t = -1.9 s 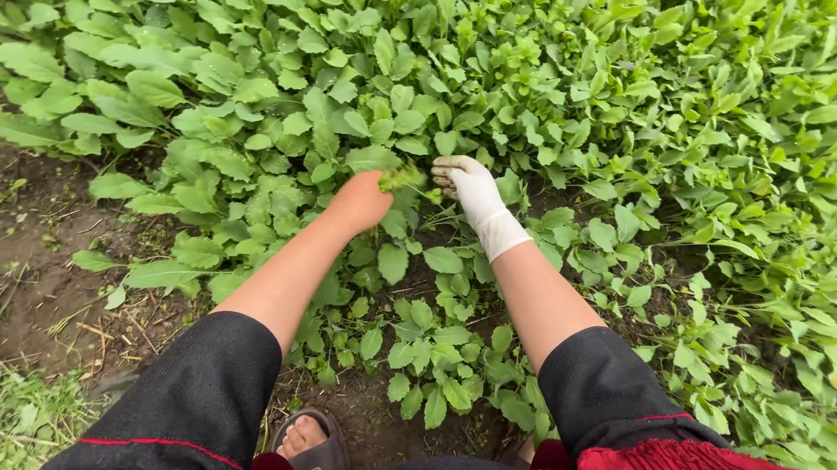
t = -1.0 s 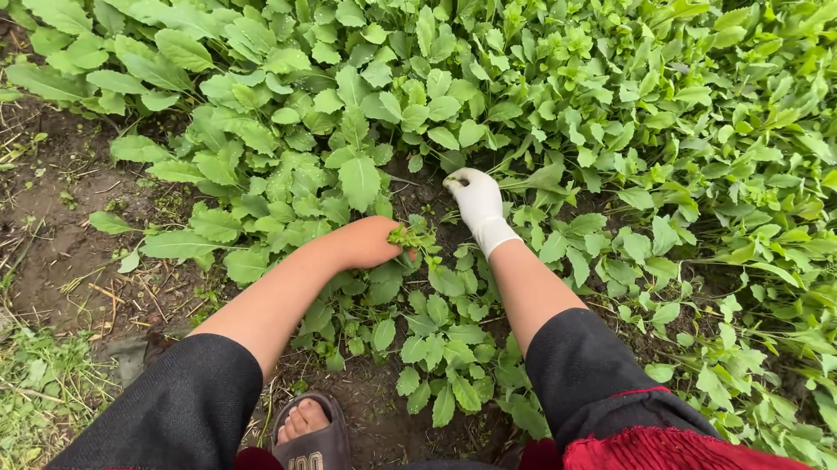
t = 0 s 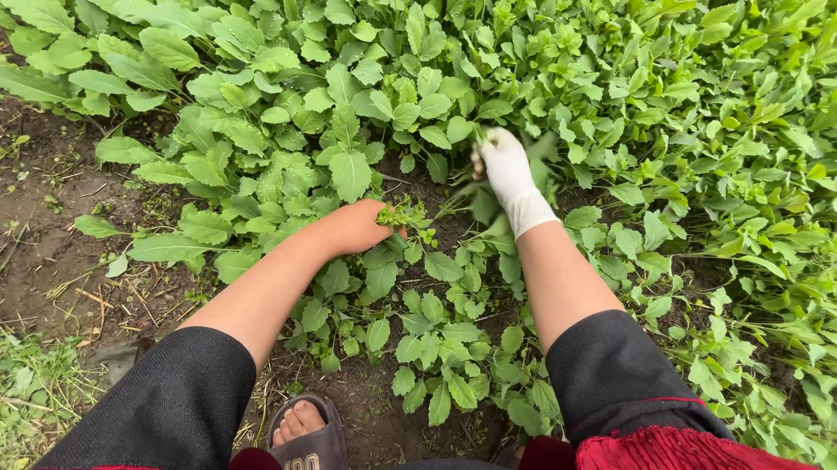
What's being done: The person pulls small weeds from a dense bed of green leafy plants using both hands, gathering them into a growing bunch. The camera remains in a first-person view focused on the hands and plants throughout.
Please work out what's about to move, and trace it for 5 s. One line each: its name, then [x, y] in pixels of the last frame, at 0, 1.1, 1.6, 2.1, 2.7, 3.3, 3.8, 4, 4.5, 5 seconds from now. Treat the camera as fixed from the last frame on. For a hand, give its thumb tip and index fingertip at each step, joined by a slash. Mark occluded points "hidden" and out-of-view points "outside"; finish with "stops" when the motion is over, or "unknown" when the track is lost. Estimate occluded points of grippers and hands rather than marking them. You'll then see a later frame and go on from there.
bunch of small green weeds: [405, 218] [386, 218] [391, 219] [394, 215] [389, 209] [384, 205] [383, 208] [384, 208] [396, 199] [373, 122]
left hand: [396, 233]/[396, 239] [374, 236]/[366, 237] [381, 235]/[372, 215] [383, 230]/[374, 209] [388, 228]/[376, 214] [383, 222]/[370, 222] [388, 227]/[375, 221] [389, 224]/[376, 220] [393, 220]/[382, 226] [384, 125]/[401, 119]
right hand: [483, 143]/[477, 147] [421, 215]/[430, 208] [427, 196]/[433, 197] [478, 177]/[467, 168] [427, 187]/[427, 178] [437, 182]/[432, 177] [430, 176]/[430, 182] [428, 187]/[432, 180] [436, 153]/[435, 149] [437, 131]/[431, 116]

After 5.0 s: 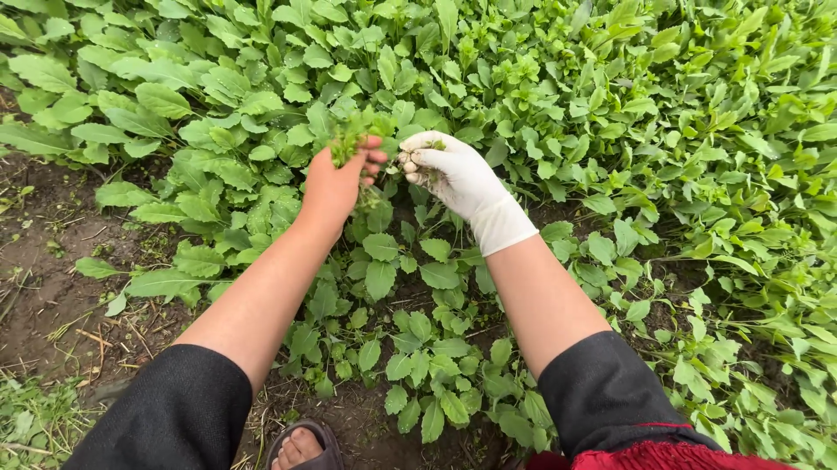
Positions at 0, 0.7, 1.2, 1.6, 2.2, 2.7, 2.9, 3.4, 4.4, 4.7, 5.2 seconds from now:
bunch of small green weeds: [351, 150] [376, 139] [358, 140] [358, 143] [351, 132] [393, 130] [415, 128] outside [517, 144] [501, 88] [440, 73]
left hand: [361, 153]/[377, 146] [411, 121]/[425, 92] [377, 122]/[387, 119] [373, 127]/[335, 148] [367, 126]/[371, 138] [413, 134]/[413, 129] [431, 136]/[436, 130] [494, 14]/[506, 19] [497, 151]/[507, 149] [481, 105]/[496, 103] [433, 87]/[435, 72]
right hand: [412, 155]/[405, 142] [464, 99]/[405, 116] [478, 99]/[415, 89] [496, 90]/[432, 73] [487, 110]/[431, 109] [514, 132]/[507, 120] [568, 133]/[566, 118] [473, 108]/[486, 58] [563, 120]/[557, 106] [548, 71]/[533, 56] [466, 202]/[459, 200]

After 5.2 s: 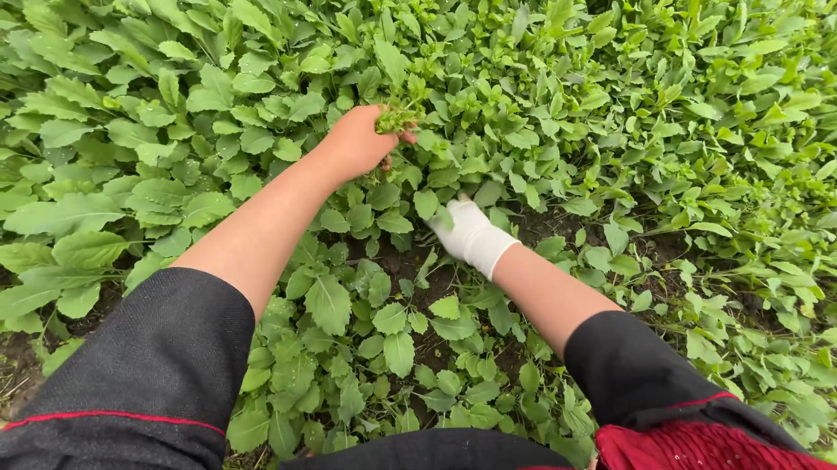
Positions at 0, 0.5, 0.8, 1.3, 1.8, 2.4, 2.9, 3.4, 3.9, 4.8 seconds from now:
bunch of small green weeds: [396, 120] [412, 125] [428, 123] [461, 101] [479, 151] hidden hidden hidden hidden hidden
left hand: [396, 140]/[389, 117] [412, 143]/[400, 117] [426, 139]/[414, 115] [445, 126]/[459, 114] [493, 195]/[497, 191] [452, 193]/[445, 190] [434, 198]/[433, 195] stops
right hand: [447, 227]/[438, 224] [411, 253]/[413, 256] [402, 257]/[399, 241] [524, 138]/[494, 144] [558, 162]/[535, 141] [513, 157]/[481, 143] [529, 164]/[534, 127] [512, 169]/[492, 170] [509, 165]/[516, 137] [486, 161]/[489, 150]

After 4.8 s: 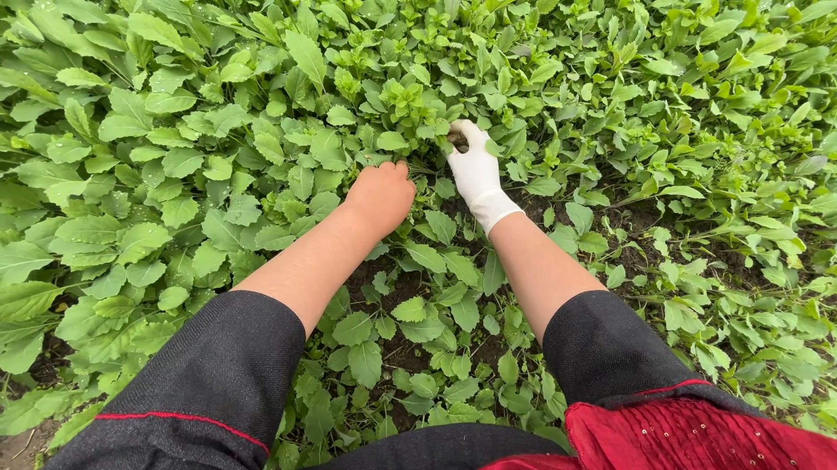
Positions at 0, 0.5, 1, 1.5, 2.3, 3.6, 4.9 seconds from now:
bunch of small green weeds: hidden hidden hidden hidden hidden [427, 156] [438, 116]
left hand: [397, 195]/[397, 193] [397, 195]/[398, 193] [405, 180]/[431, 152] [399, 176]/[411, 147] [398, 174]/[409, 148] [405, 162]/[427, 157] [427, 140]/[417, 107]
right hand: [444, 148]/[445, 136] [452, 149]/[453, 142] [448, 162]/[428, 150] [440, 143]/[447, 128] [445, 141]/[450, 125] [477, 95]/[472, 93] [469, 210]/[460, 208]

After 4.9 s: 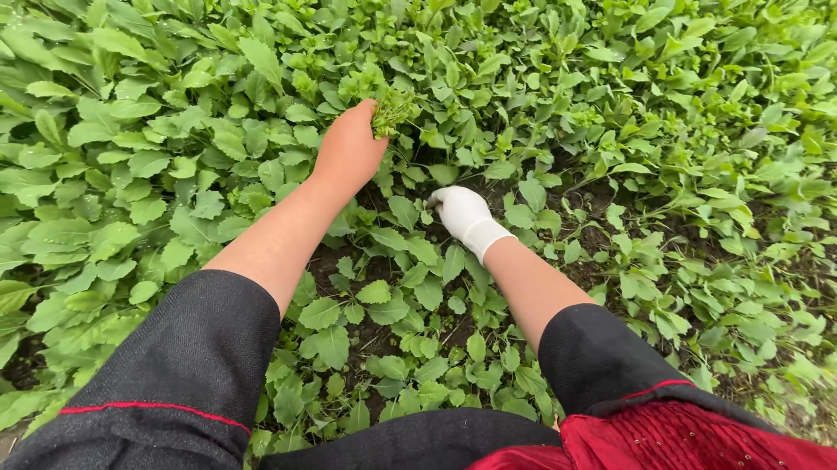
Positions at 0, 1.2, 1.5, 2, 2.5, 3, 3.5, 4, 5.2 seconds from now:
bunch of small green weeds: [392, 114] [403, 135] [396, 138] [401, 134] [389, 100] [386, 91] [399, 95] [394, 95] [358, 75]
left hand: [384, 137]/[373, 107] [390, 153]/[391, 130] [386, 159]/[387, 138] [389, 152]/[388, 124] [389, 122]/[374, 85] [403, 100]/[393, 98] [412, 116]/[385, 86] [401, 119]/[374, 95] [364, 90]/[363, 90]
right hand: [440, 207]/[432, 206] [446, 217]/[440, 201] [442, 210]/[437, 208] [442, 210]/[447, 211] [435, 138]/[433, 142] [439, 127]/[441, 141] [445, 181]/[443, 182] [416, 118]/[417, 112] [421, 86]/[404, 75]

